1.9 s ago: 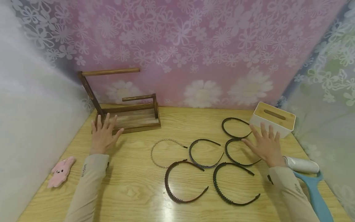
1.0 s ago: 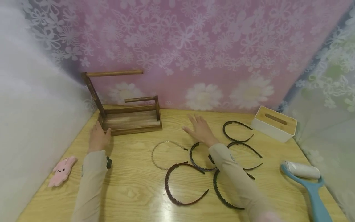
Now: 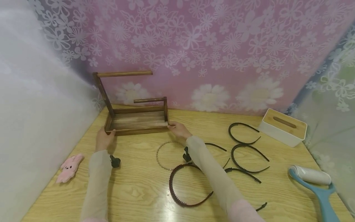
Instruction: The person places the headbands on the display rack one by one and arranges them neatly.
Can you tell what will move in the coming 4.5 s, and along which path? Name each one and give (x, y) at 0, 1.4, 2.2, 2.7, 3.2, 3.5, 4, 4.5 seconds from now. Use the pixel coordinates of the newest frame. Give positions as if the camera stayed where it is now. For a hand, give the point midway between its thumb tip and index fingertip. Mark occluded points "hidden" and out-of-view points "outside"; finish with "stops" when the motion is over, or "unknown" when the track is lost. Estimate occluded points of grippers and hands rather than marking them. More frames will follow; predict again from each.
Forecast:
wooden display rack: (139, 120) (179, 121) (195, 125) (198, 127) stops
left hand: (113, 128) (154, 128) (168, 131) stops
right hand: (172, 124) (214, 130) (232, 136) (235, 138) (236, 138) (236, 138) (236, 138) (239, 138)

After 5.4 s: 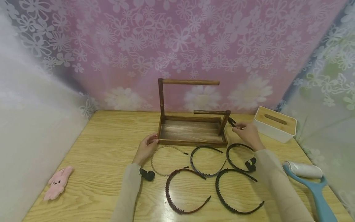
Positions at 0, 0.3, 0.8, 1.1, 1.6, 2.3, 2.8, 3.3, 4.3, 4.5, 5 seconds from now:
black toothed headband: (233, 123) (238, 127) (237, 119) (235, 105) (229, 89) (192, 93) (171, 91) (165, 89) stops
right hand: (236, 127) (242, 121) (244, 110) (243, 98) (236, 81) (198, 88) (174, 86) (169, 86) (183, 116) (192, 122) (220, 141)

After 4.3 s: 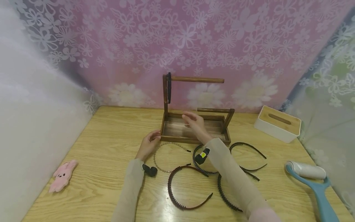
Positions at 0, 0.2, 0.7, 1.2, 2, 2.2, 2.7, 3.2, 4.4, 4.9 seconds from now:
dark toothed headband: (247, 157) (247, 157) (247, 157) (247, 157) (244, 154) (243, 153) (243, 149) (243, 143) (240, 93) (218, 87)
right hand: (187, 113) (195, 120) (224, 139) (245, 160) (248, 164) (248, 161) (252, 154) (255, 146) (248, 90) (224, 84)

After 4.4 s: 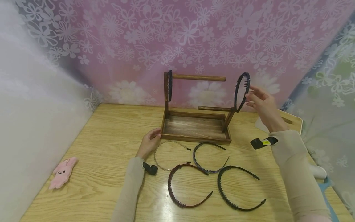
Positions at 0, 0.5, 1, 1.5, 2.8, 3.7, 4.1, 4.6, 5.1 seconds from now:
dark toothed headband: (242, 91) (220, 86) (192, 86) (179, 86) (174, 88) stops
blue patterned headband: (210, 157) (210, 157) (210, 157) (210, 157) (210, 157) (210, 157) (208, 157) (210, 155) (214, 149)
right hand: (250, 89) (226, 82) (198, 83) (183, 83) (193, 121) (209, 164) (210, 171) (213, 167) (220, 157)

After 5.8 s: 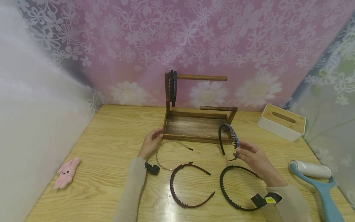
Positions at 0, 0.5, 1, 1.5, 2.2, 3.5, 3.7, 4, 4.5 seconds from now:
blue patterned headband: (229, 141) (242, 127) (240, 109) (234, 96) (222, 90) (181, 87) (179, 88) stops
right hand: (240, 145) (250, 132) (246, 113) (239, 100) (223, 87) (184, 87) (182, 88) (183, 93) (190, 115)

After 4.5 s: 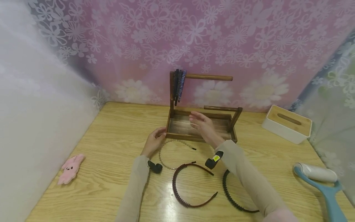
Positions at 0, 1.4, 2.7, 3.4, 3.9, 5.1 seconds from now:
dark green toothed headband: (239, 191) (239, 191) (245, 166) (252, 152) (249, 138) (238, 92)
right hand: (195, 115) (235, 184) (235, 169) (250, 148) (256, 135) (244, 90)

